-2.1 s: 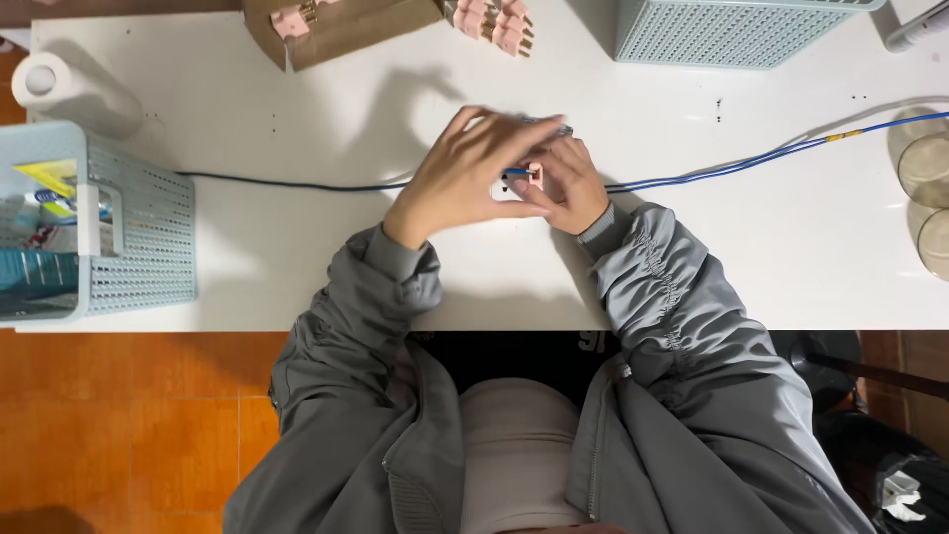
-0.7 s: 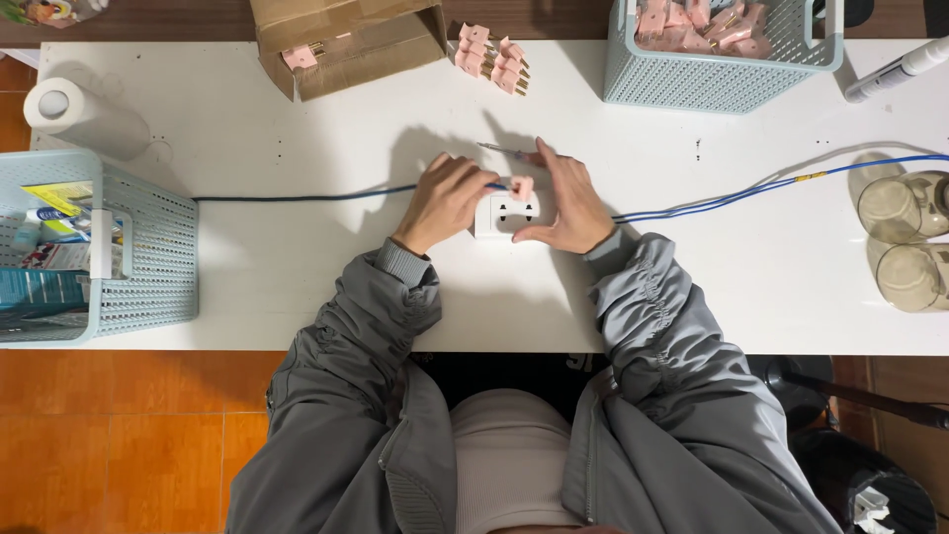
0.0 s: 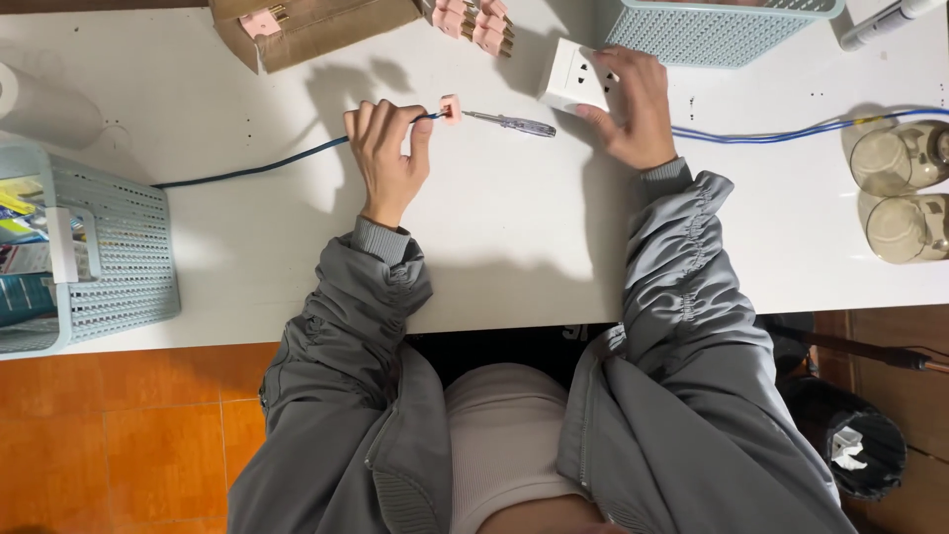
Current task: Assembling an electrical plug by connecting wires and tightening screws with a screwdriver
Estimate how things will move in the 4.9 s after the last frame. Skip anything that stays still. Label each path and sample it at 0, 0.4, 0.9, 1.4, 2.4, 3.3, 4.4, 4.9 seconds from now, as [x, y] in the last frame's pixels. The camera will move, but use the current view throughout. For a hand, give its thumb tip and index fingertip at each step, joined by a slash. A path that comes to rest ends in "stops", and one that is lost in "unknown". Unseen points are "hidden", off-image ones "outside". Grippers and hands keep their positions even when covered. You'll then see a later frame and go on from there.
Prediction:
clear-handled screwdriver: [517, 125] [517, 125] [519, 121] [540, 139] [507, 175] [568, 123] [538, 150] [531, 145]
pink plug body with brass pins: [449, 108] [452, 116] [457, 117] [501, 150] [491, 169] stops
dark blue cable: [297, 156] [288, 168] [303, 171] [323, 174] [315, 159] [316, 183] [332, 180] [316, 161]
left hand: [420, 120]/[420, 120] [422, 121]/[433, 120] [439, 122]/[446, 120] [472, 148]/[483, 145] [491, 175]/[490, 157] [502, 180]/[492, 164] stops
right hand: [573, 113]/[593, 61] [557, 112]/[573, 66] [519, 135]/[524, 129] [510, 147]/[507, 158] [501, 173]/[510, 162] [547, 117]/[565, 115] [543, 152]/[556, 117] [539, 163]/[557, 130]

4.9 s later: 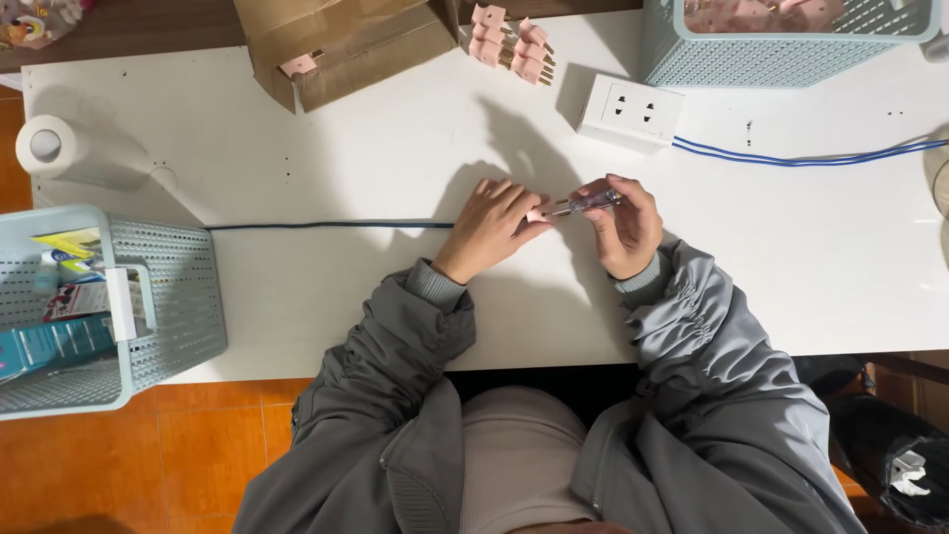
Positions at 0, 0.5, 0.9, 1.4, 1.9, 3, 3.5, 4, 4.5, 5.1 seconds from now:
clear-handled screwdriver: [584, 203] [586, 198] [589, 203] [585, 212] [572, 213] [559, 224] [565, 227] [573, 230] stops
pink plug body with brass pins: [535, 214] [539, 217] [545, 226] [546, 225] [538, 220] [536, 223] [542, 225] [547, 228] stops
left hand: [551, 228]/[535, 209] [552, 231]/[537, 212] [553, 237]/[541, 218] [554, 236]/[536, 219] [548, 231]/[531, 217] [543, 234]/[520, 225] [551, 237]/[527, 226] [562, 242]/[545, 221] [559, 240]/[539, 224] [561, 241]/[539, 227]
right hand: [587, 209]/[608, 177] [592, 204]/[610, 174] [592, 205]/[611, 176] [592, 214]/[603, 175] [579, 217]/[583, 184] [557, 222]/[549, 203] [562, 226]/[551, 203] [567, 229]/[561, 203] [567, 232]/[566, 208] [559, 237]/[561, 212]

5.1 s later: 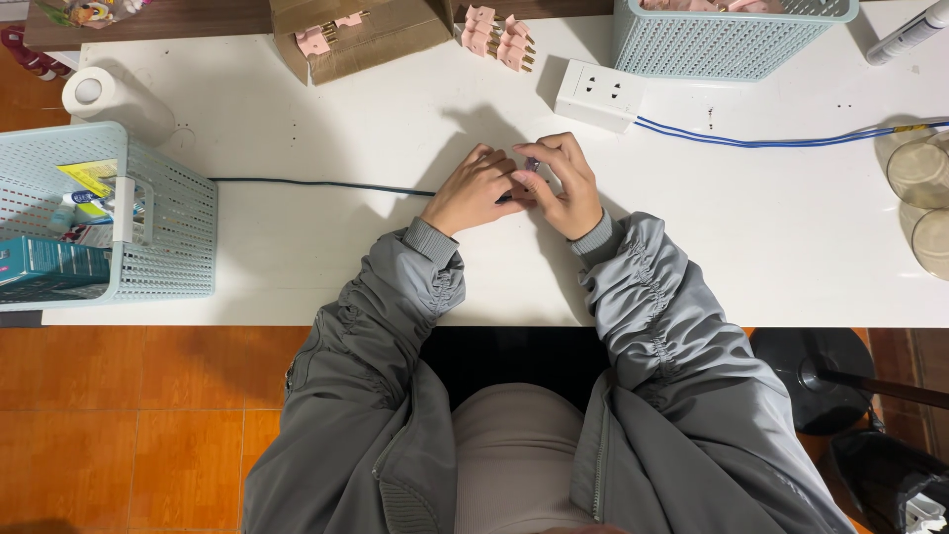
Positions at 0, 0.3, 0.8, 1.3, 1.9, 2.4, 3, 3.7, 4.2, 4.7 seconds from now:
clear-handled screwdriver: [531, 166] [530, 166] [532, 163] [575, 133] [585, 185] [565, 167] [563, 179] [590, 148] [570, 123] [572, 152]
pink plug body with brass pins: [520, 193] [520, 193] [522, 191] [531, 177] [494, 144] [502, 164] [511, 186] stops
pink plug cover: hidden hidden hidden hidden hidden hidden [510, 179] [541, 152] stops
dark blue cable: [356, 185] [356, 185] [356, 184] [357, 176] [329, 168] [337, 170] [346, 173] stops
left hand: [532, 201]/[513, 189] [532, 203]/[514, 189] [530, 201]/[514, 190] [529, 188]/[530, 176] [480, 130]/[479, 120] unknown
right hand: [520, 172]/[521, 144] [521, 169]/[522, 139] [523, 169]/[520, 144] [571, 140]/[572, 103] [533, 182]/[531, 181] [515, 157]/[510, 153] [512, 193]/[519, 170] [548, 162]/[555, 134] [557, 132]/[563, 103] [541, 157]/[544, 147]

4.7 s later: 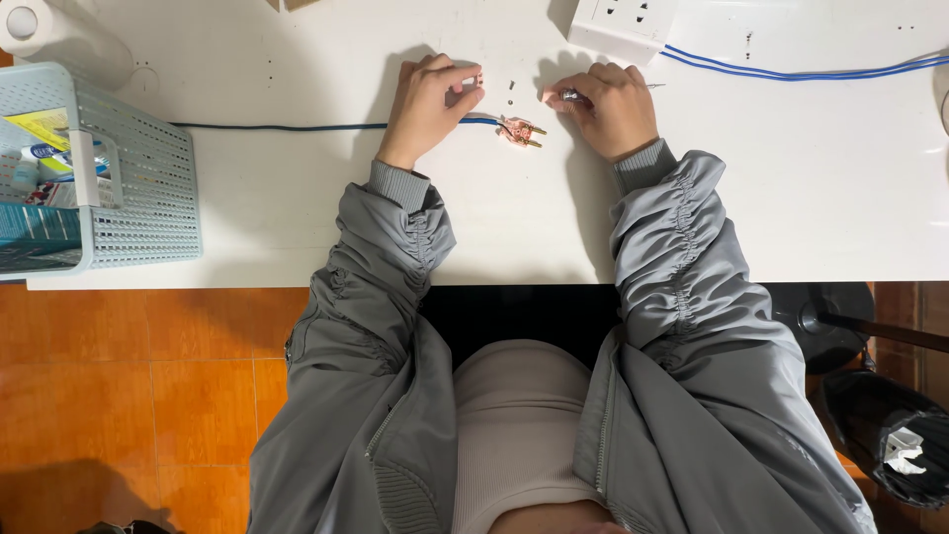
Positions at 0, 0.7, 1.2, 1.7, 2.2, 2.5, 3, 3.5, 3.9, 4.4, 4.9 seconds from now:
clear-handled screwdriver: [590, 93] [566, 117] [562, 114] [560, 116] [561, 116] [561, 115] [562, 118] [558, 128] [558, 127] [558, 128] [562, 117]
left hand: [480, 92]/[482, 73] [519, 148]/[519, 125] [511, 151]/[513, 117] [513, 148]/[513, 127] [510, 146]/[510, 138] [510, 145]/[509, 139] [510, 146]/[509, 138] [511, 147]/[512, 129] [506, 149]/[511, 120] stops
right hand: [554, 100]/[557, 87] [522, 132]/[534, 120] [522, 129]/[531, 114] [523, 128]/[532, 116] [522, 127]/[535, 115] [523, 130]/[531, 116] [530, 133]/[529, 120] [521, 143]/[526, 139] [521, 142]/[526, 134] [526, 147]/[524, 136] [523, 135]/[527, 123]

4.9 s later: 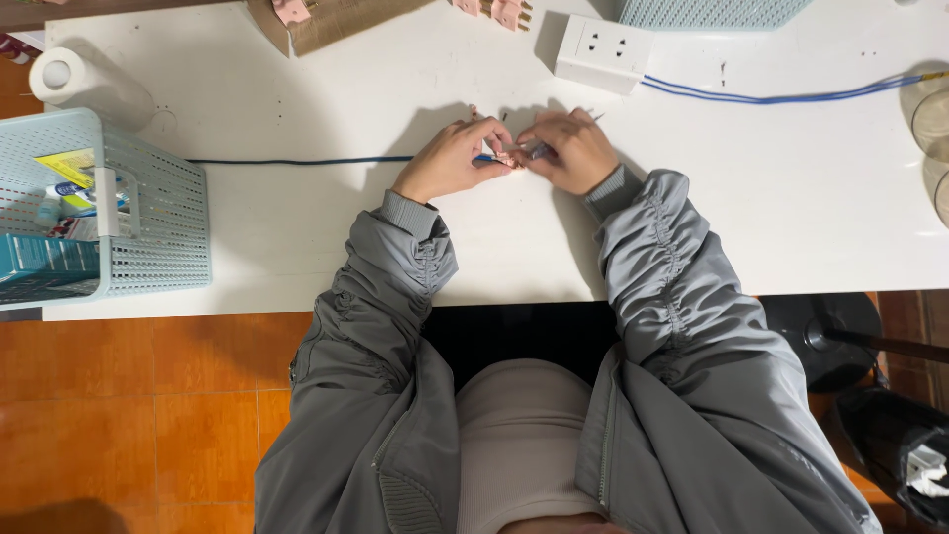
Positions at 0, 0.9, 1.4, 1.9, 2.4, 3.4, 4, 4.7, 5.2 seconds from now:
clear-handled screwdriver: [552, 142] [546, 144] [552, 143] [554, 143] [562, 115] [567, 100] [560, 102] [558, 105] [548, 122]
left hand: [501, 174]/[505, 146] [503, 174]/[498, 144] [502, 172]/[495, 145] [492, 149]/[499, 139] [451, 119]/[459, 102] [526, 161]/[516, 148] [530, 162]/[524, 147] [532, 163]/[520, 151] [537, 168]/[519, 154]
right hand: [515, 159]/[518, 149] [520, 159]/[512, 149] [525, 160]/[514, 146] [519, 172]/[521, 146] [550, 144]/[535, 116] [565, 91]/[576, 108] [549, 105]/[559, 72] [543, 111]/[565, 85] [550, 109]/[565, 98]

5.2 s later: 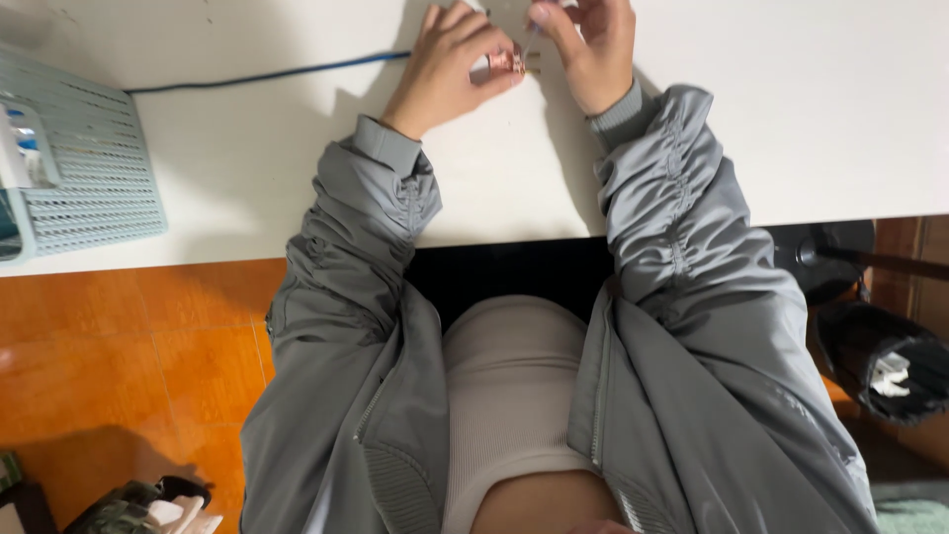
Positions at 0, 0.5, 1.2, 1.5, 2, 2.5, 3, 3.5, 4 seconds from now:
clear-handled screwdriver: [535, 21] [538, 6] [529, 23] [528, 27] [529, 22] [532, 20] outside [588, 17] [550, 47]
pink plug cover: [536, 16] [536, 16] [536, 16] [536, 16] [536, 16] [536, 16] [536, 16] [533, 22] [500, 65]
left hand: [523, 82]/[502, 63] [518, 73]/[499, 59] [515, 86]/[491, 73] [515, 84]/[493, 68] [513, 82]/[493, 66] [514, 82]/[487, 66] [514, 81]/[506, 52] [484, 29]/[474, 28] [486, 39]/[471, 39]
right hand: [539, 2]/outside [530, 4]/outside [518, 29]/outside [518, 30]/outside [524, 30]/outside [528, 24]/outside outside [535, 36]/[549, 6] [509, 81]/[509, 49]

